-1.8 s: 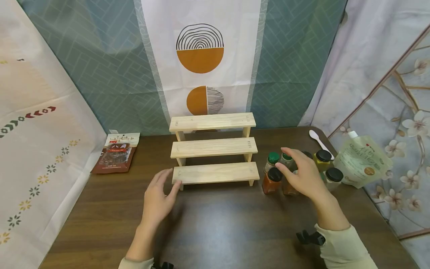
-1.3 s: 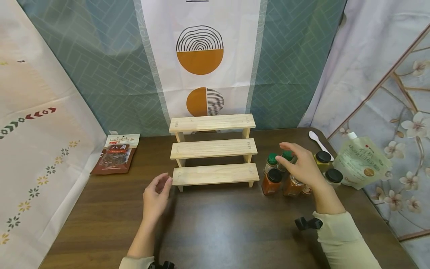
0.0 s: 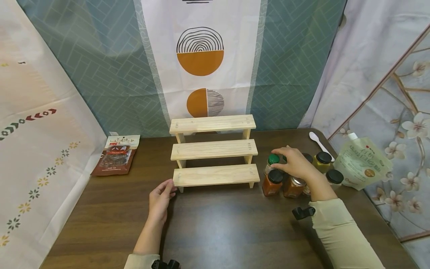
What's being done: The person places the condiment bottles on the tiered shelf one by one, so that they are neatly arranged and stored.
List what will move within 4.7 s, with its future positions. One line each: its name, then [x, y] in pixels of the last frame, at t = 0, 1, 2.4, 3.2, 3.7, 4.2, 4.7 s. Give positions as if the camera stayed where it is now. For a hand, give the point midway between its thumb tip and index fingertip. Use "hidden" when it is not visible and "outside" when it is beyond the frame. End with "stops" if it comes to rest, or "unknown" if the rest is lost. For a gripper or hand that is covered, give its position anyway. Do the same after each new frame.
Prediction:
small green-capped spice bottle: [271, 164] [272, 147] [235, 128] [216, 119] [208, 114] [196, 114] [186, 113]
right hand: [270, 160] [272, 140] [232, 119] [212, 109] [204, 105] [192, 106] [180, 104]

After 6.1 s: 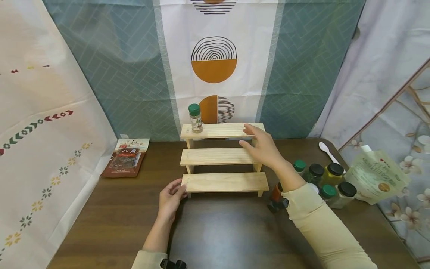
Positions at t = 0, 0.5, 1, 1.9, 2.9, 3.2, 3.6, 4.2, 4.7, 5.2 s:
small green-capped spice bottle: [298, 167] [298, 167] [298, 167] [298, 170] [295, 151] [290, 145] [276, 137] [254, 127] [238, 121] [228, 118]
right hand: [240, 133] [272, 140] [293, 153] [294, 165] [292, 143] [288, 135] [275, 127] [253, 118] [237, 111] [225, 108]

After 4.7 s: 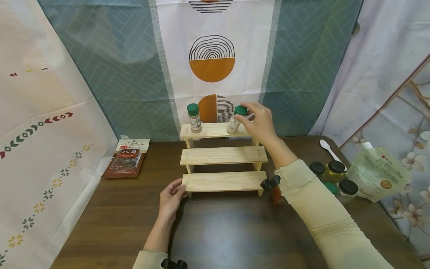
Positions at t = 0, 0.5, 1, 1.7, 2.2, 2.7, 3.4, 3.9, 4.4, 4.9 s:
small green-capped spice bottle: [236, 120] [226, 118] [222, 116] stops
right hand: [235, 110] [223, 107] [224, 109] [253, 132] [271, 140] [292, 144] [315, 157] [312, 162] [312, 168] [310, 160]

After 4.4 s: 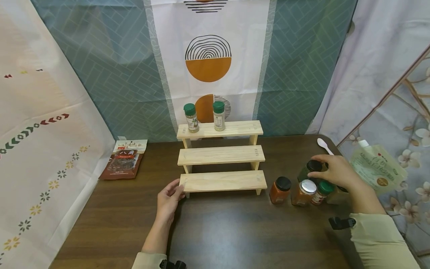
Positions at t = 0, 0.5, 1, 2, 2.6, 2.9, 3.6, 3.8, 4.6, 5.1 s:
black-capped jar of green herbs: [310, 170] [307, 165] [302, 152] [282, 127] [261, 118] [251, 117] [245, 115] stops
right hand: [309, 166] [307, 158] [302, 143] [281, 117] [259, 108] [249, 108] [241, 104] [244, 103] [274, 125] [291, 135]

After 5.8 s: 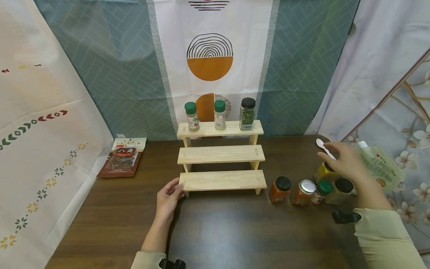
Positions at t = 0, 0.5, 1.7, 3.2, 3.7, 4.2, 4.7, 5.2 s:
black-capped jar of yellow spice: [325, 172] [328, 170] [305, 161] [248, 146] [230, 145] [215, 144] [200, 143] [193, 145]
right hand: [320, 150] [324, 165] [303, 153] [243, 137] [224, 138] [208, 135] [192, 134] [184, 136]

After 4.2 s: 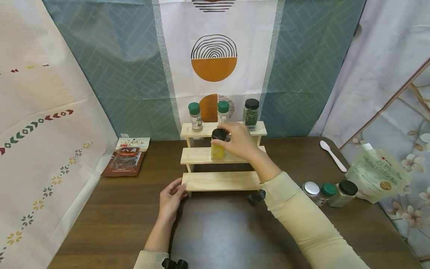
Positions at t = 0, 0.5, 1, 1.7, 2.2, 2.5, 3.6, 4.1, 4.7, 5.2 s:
black-capped jar of yellow spice: [218, 144] [203, 143] [196, 145] stops
black-capped jar of red-orange spice: [284, 189] [284, 189] [284, 189] [284, 189] [284, 189] [284, 189] [284, 189] [287, 191] [282, 170] [265, 153]
right hand: [211, 136] [195, 134] [187, 136] [209, 143] [234, 152] [243, 155] [278, 181] [282, 184] [280, 163] [263, 145]

